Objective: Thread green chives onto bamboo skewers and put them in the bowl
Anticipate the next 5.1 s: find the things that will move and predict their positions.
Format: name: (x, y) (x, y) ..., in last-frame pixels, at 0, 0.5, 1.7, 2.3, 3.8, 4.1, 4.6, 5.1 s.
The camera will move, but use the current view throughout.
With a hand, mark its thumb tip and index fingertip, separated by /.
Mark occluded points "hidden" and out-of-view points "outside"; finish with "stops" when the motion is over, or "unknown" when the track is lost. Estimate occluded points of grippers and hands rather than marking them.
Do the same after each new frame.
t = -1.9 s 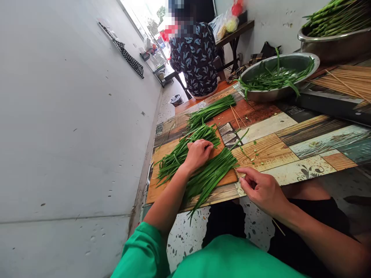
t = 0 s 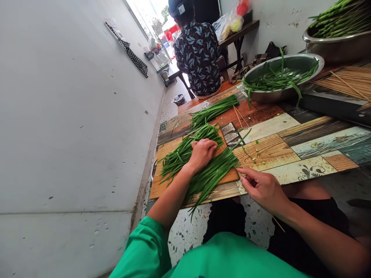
left hand: (216, 146)/(217, 148) (215, 149)/(218, 150) (215, 145)/(214, 145) (212, 142)/(216, 140) (219, 148)/(219, 147) (220, 150)/(222, 150) (221, 157)/(219, 158) (220, 161)/(221, 166)
right hand: (242, 177)/(235, 172) (242, 176)/(235, 171) (243, 178)/(236, 172) (243, 178)/(237, 173) (243, 178)/(237, 171) (244, 177)/(237, 170) (247, 196)/(240, 186) (244, 188)/(236, 180)

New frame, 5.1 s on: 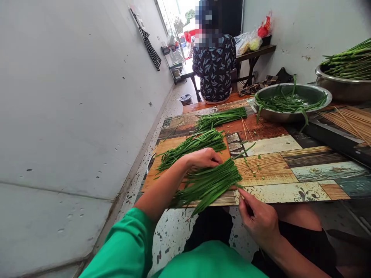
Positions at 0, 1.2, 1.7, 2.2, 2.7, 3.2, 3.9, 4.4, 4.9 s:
bamboo skewer threaded with green chives: (216, 181) (211, 186) (215, 188) (212, 187) (213, 187) (213, 187) (213, 187) (213, 190) (215, 191)
left hand: (223, 168)/(223, 172) (193, 169)/(195, 169) (222, 165)/(221, 167) (221, 162)/(223, 164) (221, 162)/(223, 163) (221, 162)/(222, 164) (207, 154)/(210, 153) (204, 161)/(207, 161) (197, 177)/(198, 180)
right hand: (242, 199)/(236, 189) (240, 208)/(236, 197) (242, 210)/(238, 200) (240, 206)/(235, 195) (240, 206)/(236, 195) (239, 205)/(235, 195) (240, 206)/(236, 195) (243, 210)/(238, 199) (242, 209)/(238, 199)

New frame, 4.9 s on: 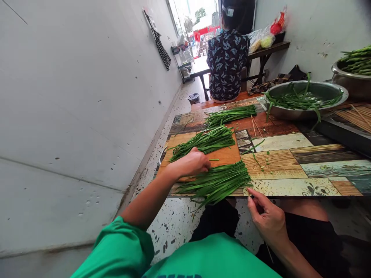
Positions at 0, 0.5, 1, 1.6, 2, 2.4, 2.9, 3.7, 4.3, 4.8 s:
left hand: (206, 168)/(208, 171) (211, 160)/(211, 162) (224, 154)/(224, 154) (228, 154)/(228, 156) (227, 155)/(227, 156) (230, 155)/(231, 155) (227, 157)/(233, 158) (225, 145)/(222, 147) (229, 153)/(233, 152) (229, 156)/(232, 155)
right hand: (250, 198)/(246, 190) (249, 196)/(244, 187) (248, 192)/(242, 184) stops

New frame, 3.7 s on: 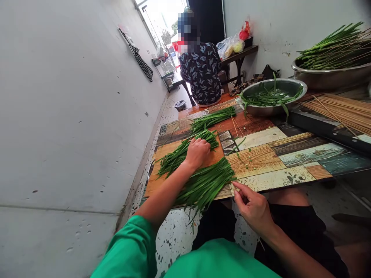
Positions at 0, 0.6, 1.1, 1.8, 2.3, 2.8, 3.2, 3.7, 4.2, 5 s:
left hand: (209, 149)/(208, 151) (213, 157)/(218, 155) (214, 159)/(217, 158) (213, 159)/(217, 157) (207, 151)/(209, 150) (210, 151)/(207, 151) (211, 151)/(210, 151) (212, 153)/(214, 152) stops

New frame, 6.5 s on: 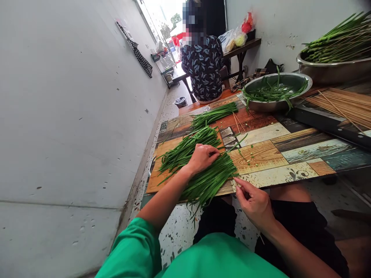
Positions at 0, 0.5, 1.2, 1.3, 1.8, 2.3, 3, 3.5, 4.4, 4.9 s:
left hand: (219, 155)/(220, 156) (218, 149)/(218, 149) (218, 152)/(219, 154) (218, 152)/(219, 153) (219, 155)/(222, 156) (215, 157)/(219, 160) (207, 130)/(207, 127) (196, 135)/(198, 134) (220, 149)/(221, 151) (221, 152)/(224, 153)
right hand: (238, 187)/(233, 179) (238, 187)/(233, 179) (238, 186)/(232, 178) (238, 186)/(232, 179) (238, 185)/(232, 177) (234, 195)/(227, 181) (239, 188)/(234, 179) stops

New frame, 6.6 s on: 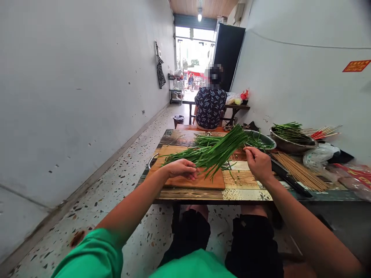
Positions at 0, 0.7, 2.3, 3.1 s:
bamboo skewer threaded with green chives: (223, 148) (202, 148) (290, 130) (290, 130)
left hand: (198, 171)/(198, 173) (194, 168)/(180, 148) (196, 180)/(198, 180) (196, 183)/(195, 181)
right hand: (247, 151)/(243, 149) (215, 153)/(210, 149) (224, 145)/(228, 146) unknown

